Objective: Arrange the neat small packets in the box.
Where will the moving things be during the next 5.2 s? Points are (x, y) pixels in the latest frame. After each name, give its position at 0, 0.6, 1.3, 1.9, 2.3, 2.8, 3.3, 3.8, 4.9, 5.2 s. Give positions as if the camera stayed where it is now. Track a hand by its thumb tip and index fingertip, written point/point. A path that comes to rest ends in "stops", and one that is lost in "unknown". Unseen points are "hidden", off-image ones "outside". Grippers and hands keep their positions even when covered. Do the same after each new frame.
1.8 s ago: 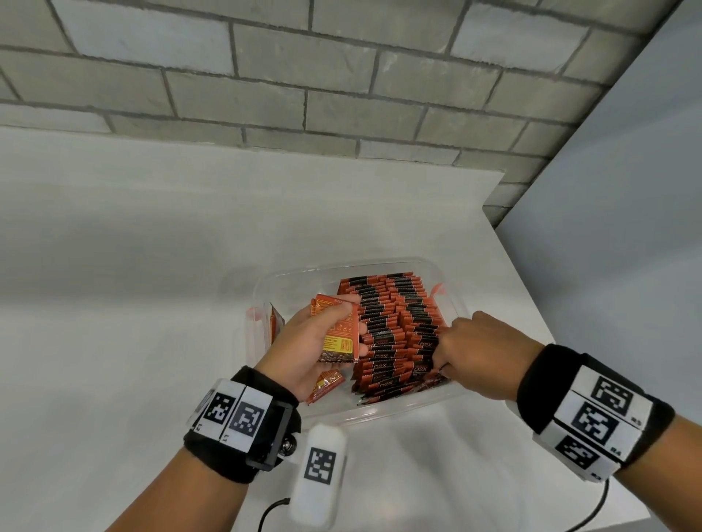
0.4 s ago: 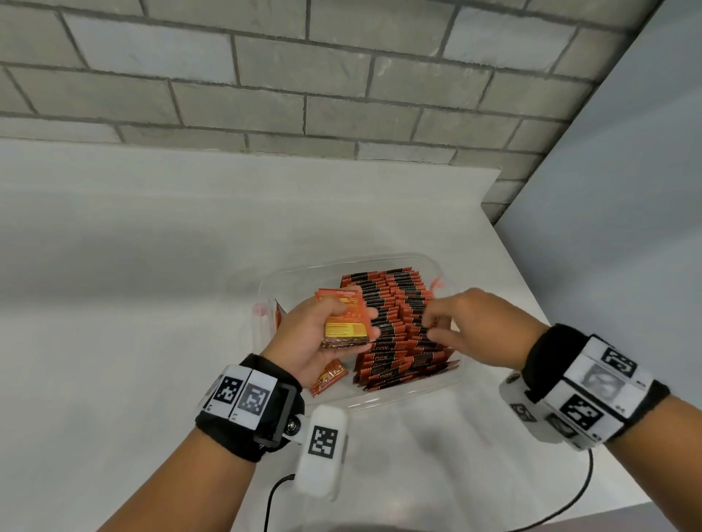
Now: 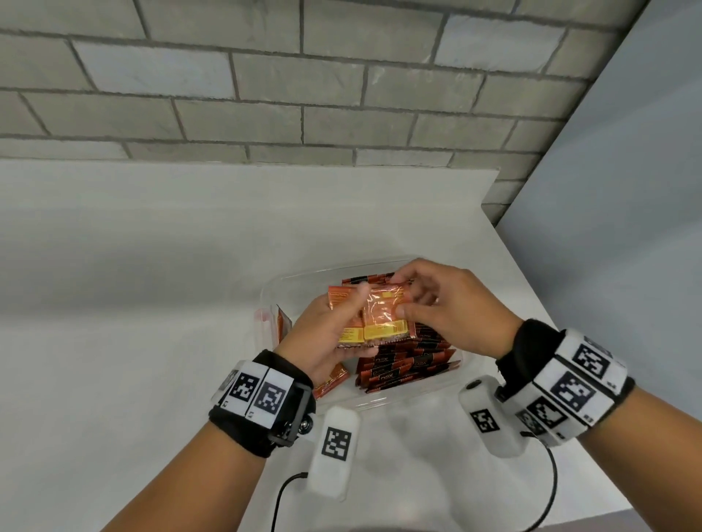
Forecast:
orange coffee packet: (385, 314) (377, 294) (443, 333) hidden hidden hidden hidden hidden hidden hidden
orange coffee packet: (347, 315) (340, 288) (337, 305) (340, 307) (341, 308) (351, 312) (375, 293) (407, 276) hidden hidden
left hand: (370, 286)/(385, 294) (374, 297)/(372, 263) (354, 285)/(362, 273) (354, 286)/(363, 274) (356, 287)/(365, 274) (353, 296)/(361, 287) (356, 258)/(372, 269) (384, 277)/(386, 268) (373, 309)/(377, 313) (375, 309)/(377, 315)
right hand: (392, 307)/(388, 285) (391, 304)/(395, 282) (451, 319)/(436, 326) (435, 352)/(422, 362) (439, 352)/(437, 364) (424, 348)/(419, 336) (396, 305)/(396, 297) (419, 278)/(418, 274) (439, 352)/(432, 364) (441, 358)/(436, 367)

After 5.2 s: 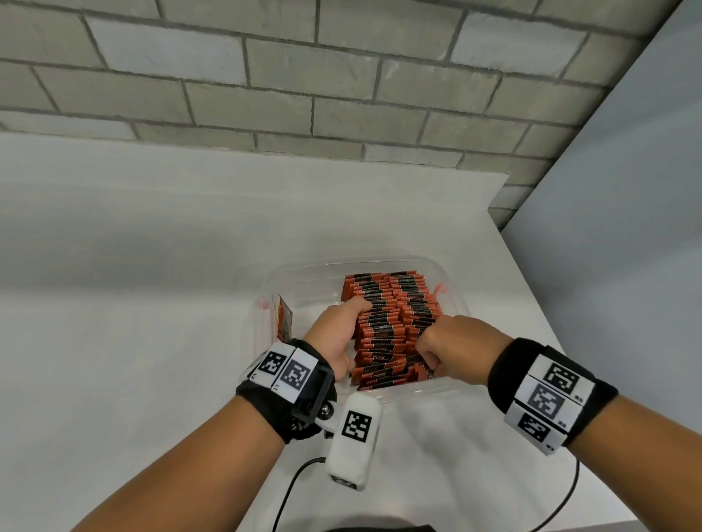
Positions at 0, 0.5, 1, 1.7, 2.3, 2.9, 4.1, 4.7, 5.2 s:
orange coffee packet: (323, 366) (323, 366) (323, 366) (323, 366) (323, 366) (323, 366) (285, 322) (282, 326) (279, 280)
orange coffee packet: (284, 319) (284, 319) (284, 319) (284, 319) (284, 319) (284, 319) (284, 319) (278, 324) (285, 278)
left hand: (374, 305)/(374, 311) (368, 307)/(372, 329) (368, 305)/(378, 324) (350, 289)/(368, 312) (325, 257)/(336, 290) (197, 206)/(226, 217) (258, 318)/(251, 301) (258, 313)/(250, 300) (239, 257)/(242, 252)
right hand: (437, 359)/(431, 367) (436, 314)/(458, 291) (429, 324)/(428, 284) (372, 336)/(370, 306) (358, 307)/(362, 300) (317, 311)/(325, 298) (282, 310)/(286, 315) (270, 310)/(276, 331) (298, 270)/(285, 260)

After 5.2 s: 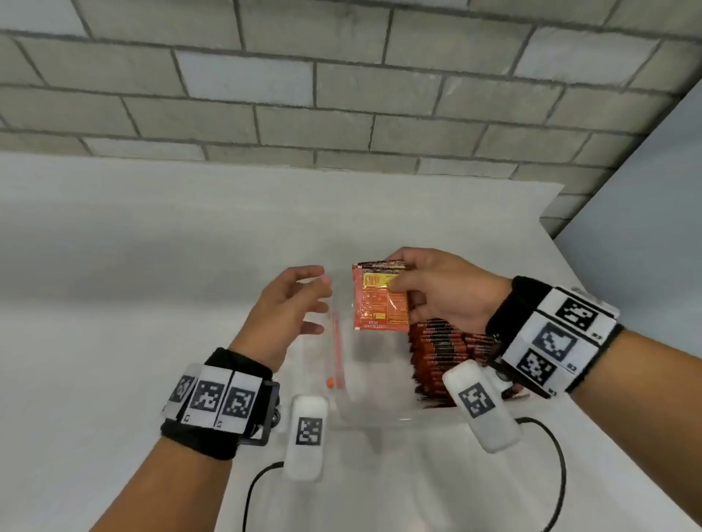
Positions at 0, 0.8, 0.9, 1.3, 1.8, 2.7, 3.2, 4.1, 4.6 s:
orange coffee packet: (381, 297) (495, 268) (489, 307) (499, 323) (527, 384) (513, 390) hidden hidden hidden
orange coffee packet: (378, 294) (449, 292) (443, 290) (450, 300) (402, 297) (408, 294) (408, 296) (410, 298) (492, 294)
left hand: (332, 273)/(328, 267) (446, 251)/(460, 271) (453, 266)/(464, 276) (474, 301)/(466, 289) (407, 282)/(414, 279) (417, 280)/(424, 276) (418, 281)/(424, 278) (405, 292)/(414, 280) (480, 291)/(475, 280)
right hand: (386, 285)/(374, 276) (487, 277)/(503, 272) (483, 298)/(486, 301) (491, 305)/(478, 280) (532, 373)/(518, 379) (516, 374)/(503, 383) (511, 372)/(513, 387) (506, 386)/(514, 390) (490, 293)/(498, 285)

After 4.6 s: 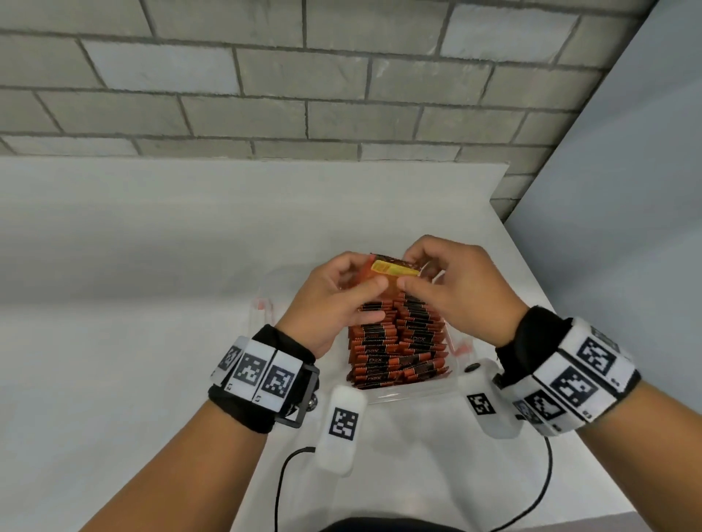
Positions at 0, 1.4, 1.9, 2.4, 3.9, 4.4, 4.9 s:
orange coffee packet: (389, 276) (430, 367) hidden hidden hidden hidden hidden
left hand: (384, 274)/(385, 264) (363, 311)/(364, 318) (363, 309)/(364, 314) (359, 309)/(359, 312) (376, 332)/(371, 315) (377, 328)/(367, 312) (375, 334)/(372, 323)
right hand: (396, 276)/(400, 267) (438, 350)/(419, 360) (436, 359)/(427, 367) (434, 388)/(417, 385) (413, 345)/(414, 349) (413, 343)/(416, 350) (410, 363)/(404, 362)

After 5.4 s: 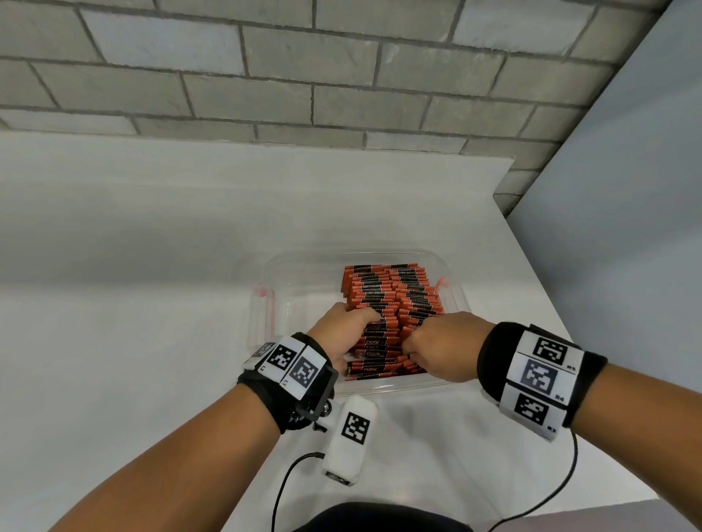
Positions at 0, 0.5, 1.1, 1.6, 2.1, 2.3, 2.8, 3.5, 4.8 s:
left hand: (380, 313)/(381, 312) (367, 322)/(371, 314) (365, 322)/(369, 320) (363, 324)/(369, 324) (365, 320)/(369, 318) (369, 320)/(381, 321) (362, 294)/(375, 306) (342, 243)/(354, 277) (351, 288)/(335, 321)
right hand: (411, 352)/(406, 361) (413, 343)/(410, 347) (419, 343)/(422, 348) (412, 327)/(407, 314) (407, 363)/(404, 325) (393, 363)/(403, 316) (385, 329)/(400, 296) (387, 296)/(397, 264) (410, 367)/(381, 343)

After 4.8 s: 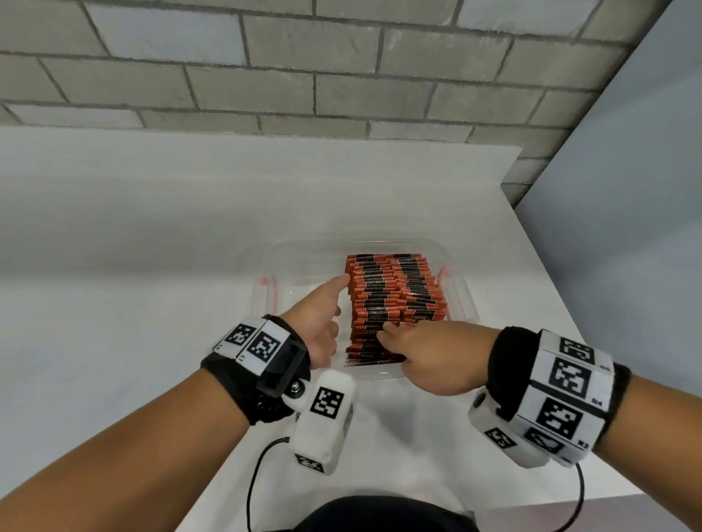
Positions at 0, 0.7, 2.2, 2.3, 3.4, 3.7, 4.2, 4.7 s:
left hand: (351, 277)/(337, 310) (371, 288)/(382, 327) (360, 276)/(362, 319) (366, 277)/(382, 320) (355, 253)/(371, 278) (352, 246)/(366, 273) (344, 236)/(366, 266) (341, 234)/(351, 249)
right hand: (409, 356)/(381, 332) (407, 362)/(380, 338) (399, 330)/(386, 319) (395, 331)/(385, 321) (385, 291)/(380, 293) (382, 288)/(379, 288) (375, 287)/(370, 271) (405, 265)/(394, 245)

